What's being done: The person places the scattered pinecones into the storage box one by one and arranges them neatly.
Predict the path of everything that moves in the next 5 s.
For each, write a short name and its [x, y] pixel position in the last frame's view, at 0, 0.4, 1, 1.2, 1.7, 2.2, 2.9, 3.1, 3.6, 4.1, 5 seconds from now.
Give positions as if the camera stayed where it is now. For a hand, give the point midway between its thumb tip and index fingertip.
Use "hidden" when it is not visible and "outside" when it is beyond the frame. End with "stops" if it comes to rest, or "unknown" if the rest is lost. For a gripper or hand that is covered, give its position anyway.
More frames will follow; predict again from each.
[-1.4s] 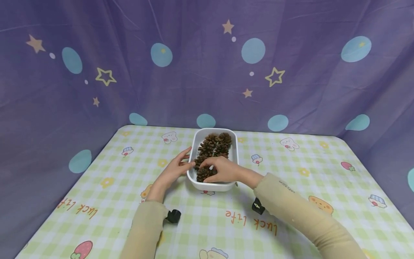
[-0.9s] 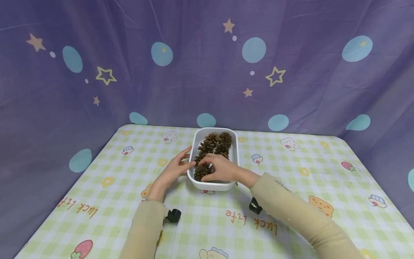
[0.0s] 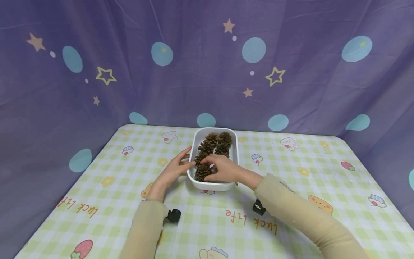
dark brown pinecone: hidden hidden [285, 203] [285, 203] [285, 203] [285, 203] [285, 203] [285, 203] [285, 203] [281, 195] [263, 180]
right hand: [197, 171] [203, 169] [224, 164] [232, 167] [247, 175] [262, 184] [275, 195] [277, 197] [277, 200] [272, 195] [255, 179]

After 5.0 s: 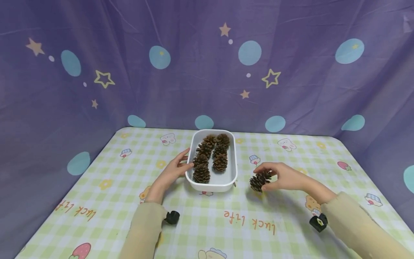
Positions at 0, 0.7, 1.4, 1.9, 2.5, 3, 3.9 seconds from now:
dark brown pinecone: [261, 181] [243, 168] [235, 163] [228, 165] [223, 168] [221, 170] [221, 173]
right hand: [253, 179] [235, 167] [226, 160] [220, 164] [215, 167] [213, 170] [214, 173]

